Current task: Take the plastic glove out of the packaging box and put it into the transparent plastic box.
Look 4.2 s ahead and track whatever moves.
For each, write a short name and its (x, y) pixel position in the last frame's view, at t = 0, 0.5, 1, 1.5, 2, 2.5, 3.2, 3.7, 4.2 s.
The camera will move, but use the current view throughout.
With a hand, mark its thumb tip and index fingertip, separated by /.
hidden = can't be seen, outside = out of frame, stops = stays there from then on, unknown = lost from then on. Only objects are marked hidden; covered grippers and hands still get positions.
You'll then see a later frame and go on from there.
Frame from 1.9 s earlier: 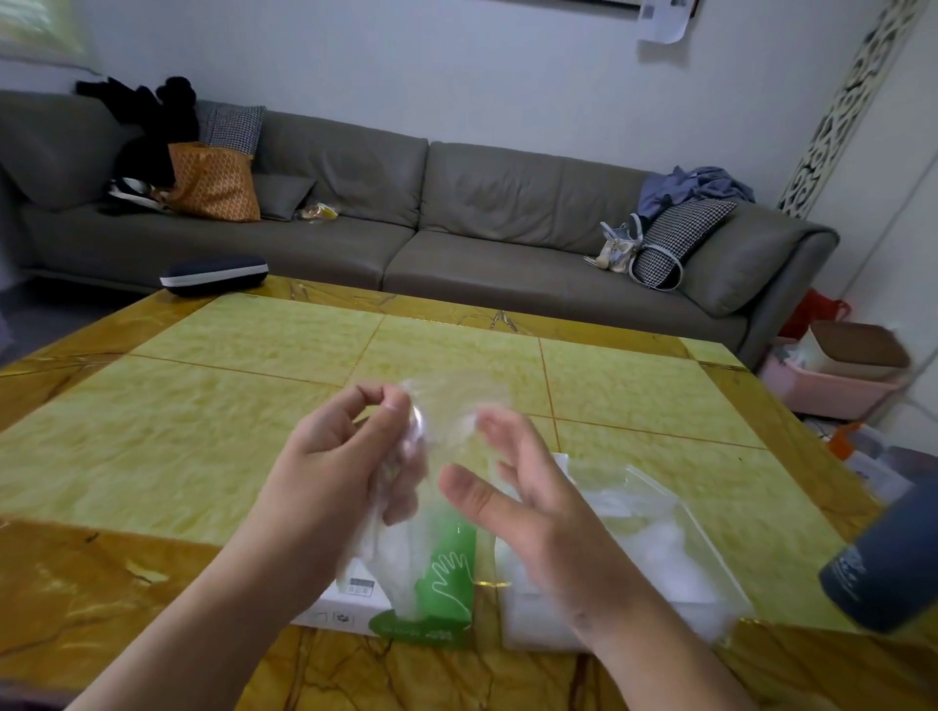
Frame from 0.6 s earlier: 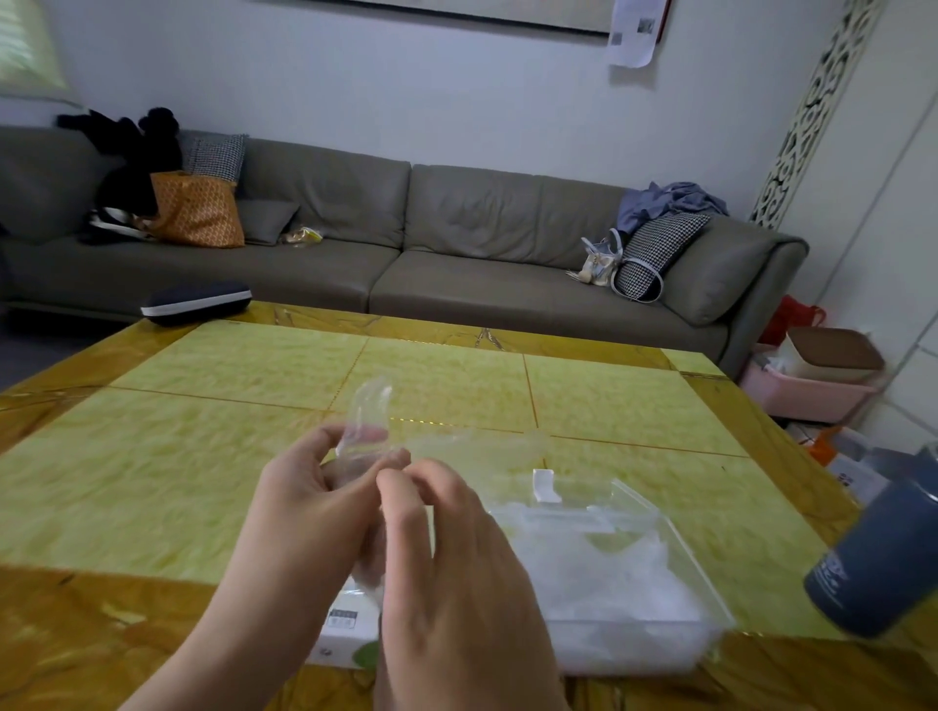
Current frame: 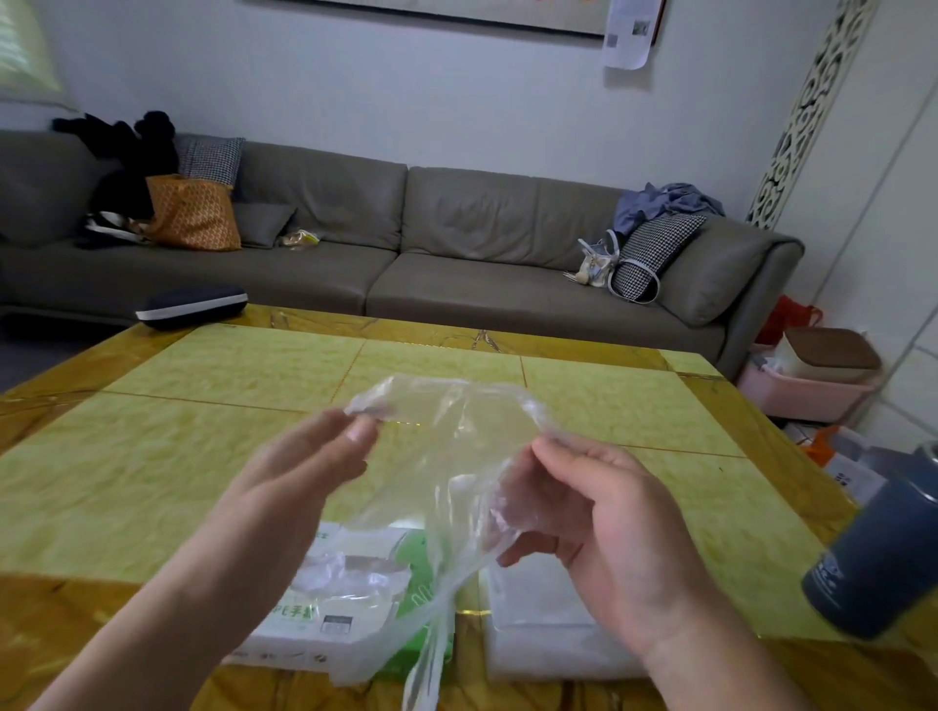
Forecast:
clear plastic glove: (440, 491) (482, 553) (574, 476) (598, 567) (595, 595) (608, 596) (588, 608) (587, 603) (591, 619)
left hand: (384, 440)/(395, 415) (459, 526)/(441, 532) (550, 530)/(543, 512) (588, 546)/(601, 545) (548, 588)/(545, 586) (573, 610)/(591, 567) (555, 583)/(560, 606) (551, 609)/(544, 612) (563, 582)/(573, 581)
right hand: (531, 453)/(502, 483) (534, 472)/(529, 481) (672, 481)/(642, 490) (680, 561)/(636, 599) (665, 584)/(620, 602) (652, 557)/(656, 576) (593, 624)/(613, 631) (586, 625)/(609, 550) (598, 619)/(611, 532)

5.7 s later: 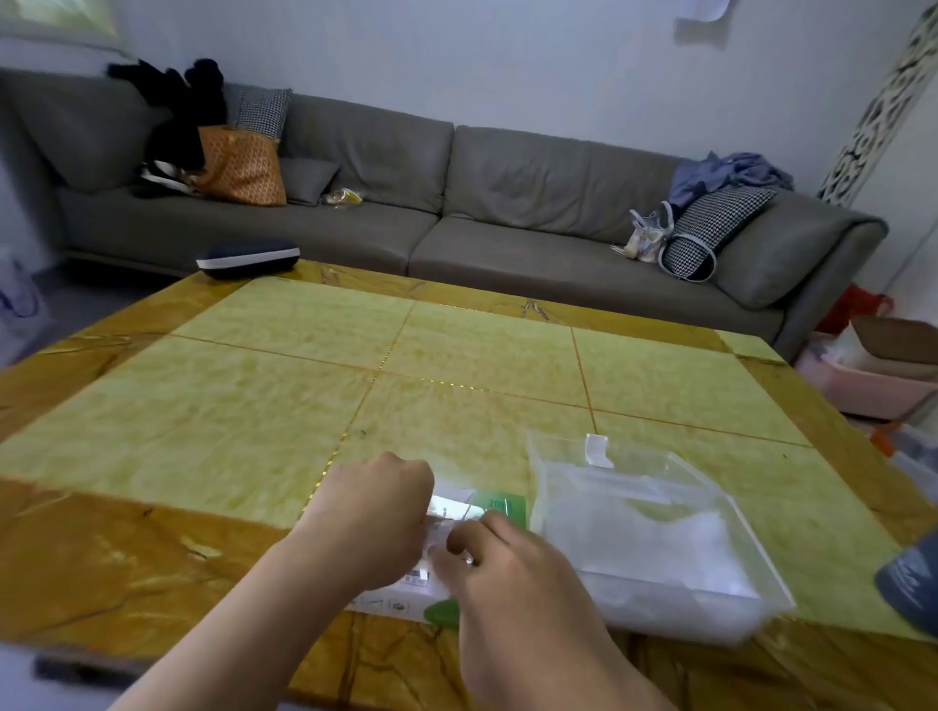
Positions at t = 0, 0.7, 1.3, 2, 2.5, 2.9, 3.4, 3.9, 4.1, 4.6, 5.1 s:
clear plastic glove: (437, 531) (449, 485) (455, 459) (477, 445) (506, 484) (502, 467) (555, 559) (605, 499) (664, 550) (671, 538) (671, 547)
left hand: (419, 513)/(416, 510) (444, 408)/(448, 424) (459, 569)/(451, 507) (454, 403)/(468, 413) (484, 424)/(491, 437) (456, 402)/(473, 410) (532, 487)/(540, 497) (565, 380)/(566, 365) (665, 471)/(688, 480) (636, 562)/(638, 548) (618, 553)/(634, 545)
right hand: (488, 647)/(448, 600) (476, 591)/(441, 536) (482, 537)/(442, 466) (517, 479)/(508, 448) (565, 438)/(570, 454) (592, 448)/(598, 461) (571, 483)/(575, 482) (712, 481)/(726, 485) (719, 510)/(730, 524) (724, 520)/(742, 530) (739, 534)/(738, 539)

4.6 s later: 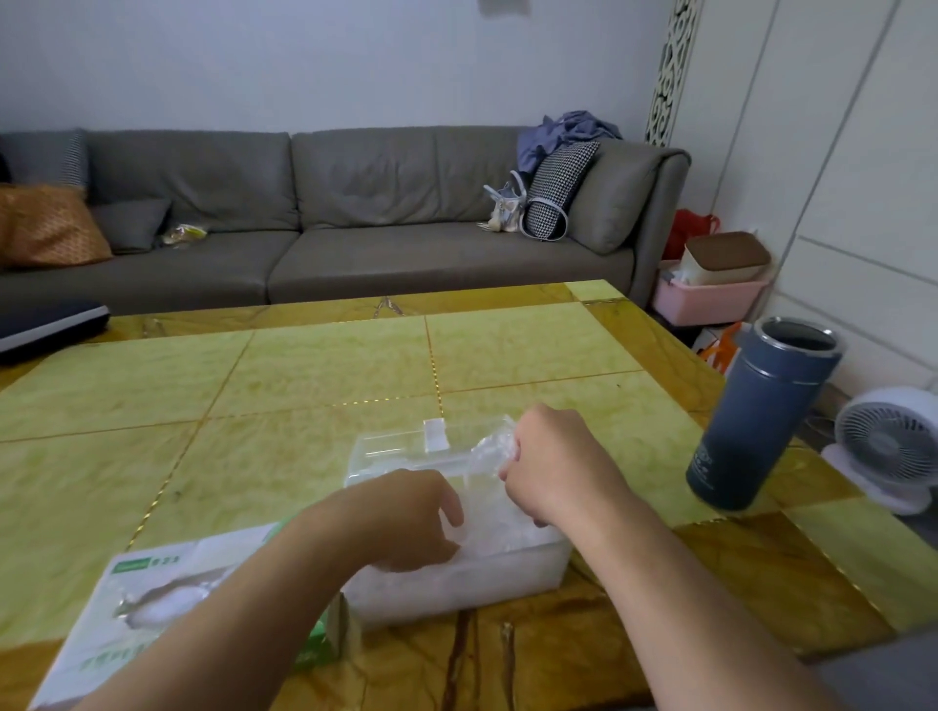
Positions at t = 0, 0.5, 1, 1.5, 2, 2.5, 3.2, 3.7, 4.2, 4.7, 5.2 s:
clear plastic glove: (481, 506) (483, 514) (468, 544) (459, 548) (466, 557) (471, 570) (480, 557) hidden hidden hidden hidden
left hand: (451, 541)/(461, 524) (438, 537)/(460, 521) (434, 535)/(450, 531) (427, 545)/(455, 521) (444, 552)/(448, 556) (448, 529)/(464, 518) (432, 535)/(439, 531) (208, 559)/(135, 599) (199, 575)/(167, 587) (231, 554)/(221, 588) (212, 579)/(183, 574)
right hand: (531, 471)/(537, 477) (540, 481)/(534, 488) (486, 494)/(461, 495) (491, 550)/(490, 549) (471, 575)/(490, 500) (493, 542)/(491, 496) (493, 537)/(504, 538) (357, 508)/(312, 491) (275, 677)/(252, 655) (265, 679)/(246, 640) (278, 691)/(255, 671)

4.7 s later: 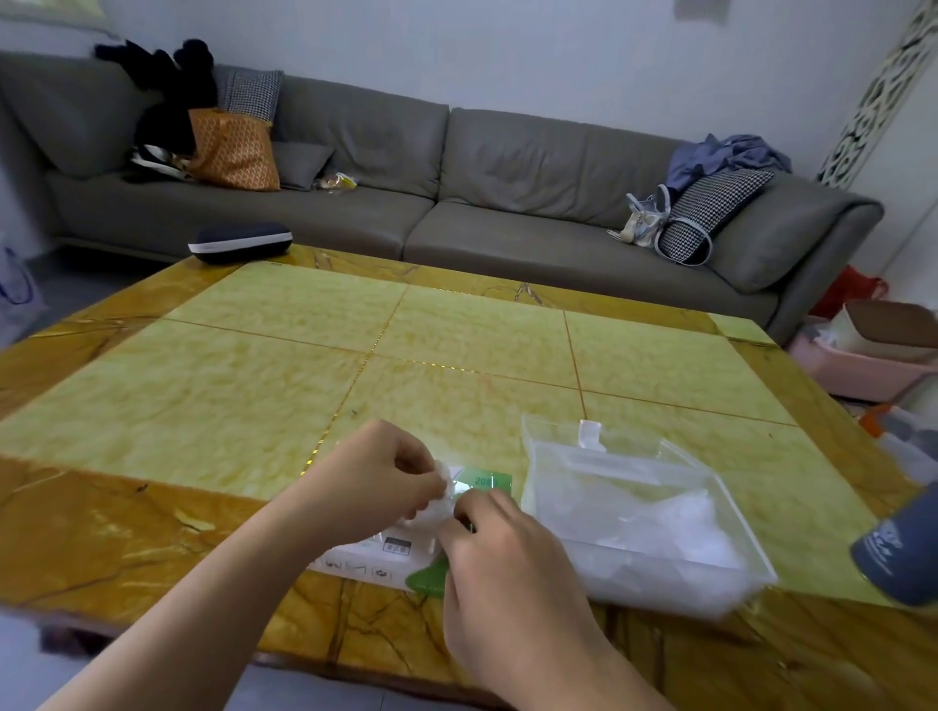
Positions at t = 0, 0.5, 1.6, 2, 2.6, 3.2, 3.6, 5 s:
clear plastic glove: (437, 506) (430, 502) (431, 513) (429, 503) (427, 495) (433, 494) (408, 499) (538, 379)
left hand: (440, 480)/(432, 506) (407, 495)/(391, 483) (412, 487)/(406, 507) (386, 488)/(398, 493) (423, 504)/(420, 482) (455, 478)/(455, 470) (403, 531)/(420, 471) (449, 533)/(449, 497)
right hand: (456, 595)/(439, 557) (463, 610)/(447, 586) (459, 546)/(436, 446) (459, 581)/(427, 554) (445, 560)/(420, 500) (429, 538)/(426, 509) (420, 504)/(426, 520) (549, 369)/(534, 398)

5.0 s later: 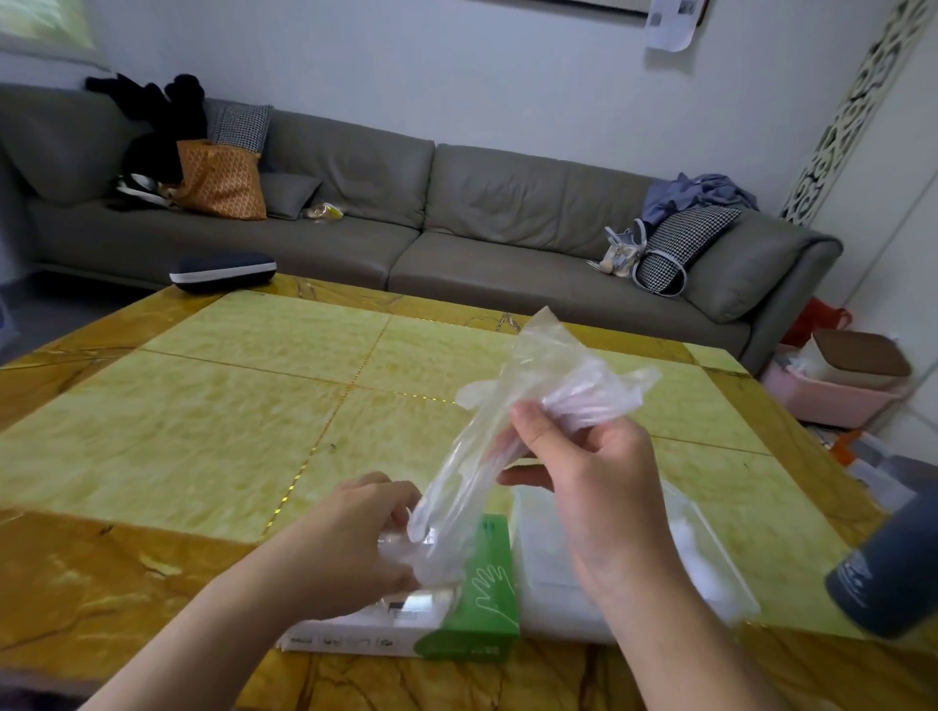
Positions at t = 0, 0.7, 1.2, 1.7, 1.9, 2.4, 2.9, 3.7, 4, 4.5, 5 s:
clear plastic glove: (513, 418) (488, 482) (487, 533) (494, 512) (498, 549) (446, 517) (469, 546) (631, 522) (632, 531) (642, 520) (645, 547)
left hand: (425, 574)/(426, 535) (462, 449)/(479, 459) (476, 460)/(460, 472) (426, 421)/(458, 438) (488, 479)/(497, 481) (441, 439)/(440, 452) (448, 487)/(449, 470) (599, 515)/(608, 533) (603, 538)/(612, 553) (626, 455)/(652, 471) (642, 573)/(631, 551)
right hand: (523, 408)/(509, 437) (501, 460)/(512, 474) (511, 442)/(538, 475) (543, 438)/(551, 442) (515, 443)/(535, 458) (550, 453)/(552, 427) (529, 500)/(525, 465) (673, 516)/(695, 515) (676, 538)/(681, 525) (680, 481)/(649, 486) (679, 540)/(680, 545)

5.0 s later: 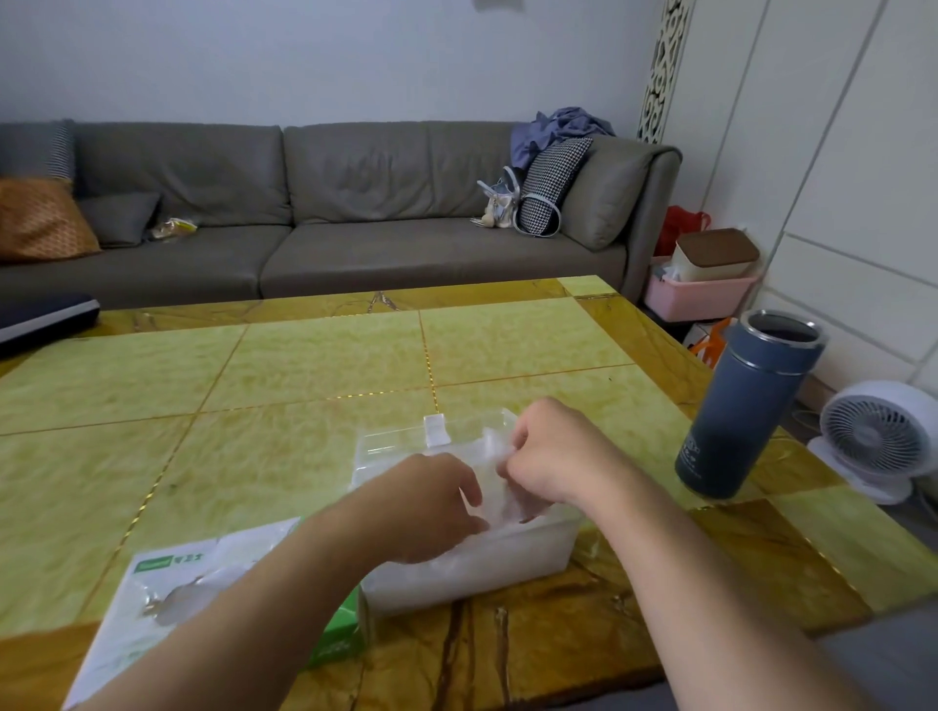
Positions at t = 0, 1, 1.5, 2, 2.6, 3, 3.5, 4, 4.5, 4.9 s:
clear plastic glove: (491, 491) (490, 533) (471, 538) (471, 540) (478, 552) hidden hidden hidden hidden hidden
clear plastic glove: hidden hidden hidden hidden hidden hidden (244, 575) (210, 574) (216, 543) (238, 492)
left hand: (488, 518)/(483, 499) (475, 530)/(461, 522) (470, 546)/(458, 520) (461, 577)/(459, 500) (451, 542)/(440, 531) (422, 516)/(469, 510) (247, 576)/(216, 572) (219, 521)/(214, 533) (236, 589)/(193, 582) (247, 572)/(188, 589)
right hand: (520, 474)/(521, 479) (478, 463)/(469, 478) (508, 544)/(506, 541) (490, 549)/(504, 457) (484, 546)/(509, 458) (510, 495)/(510, 506) (271, 535)/(244, 508) (237, 571)/(234, 569) (243, 523)/(263, 566) (239, 490)/(284, 517)

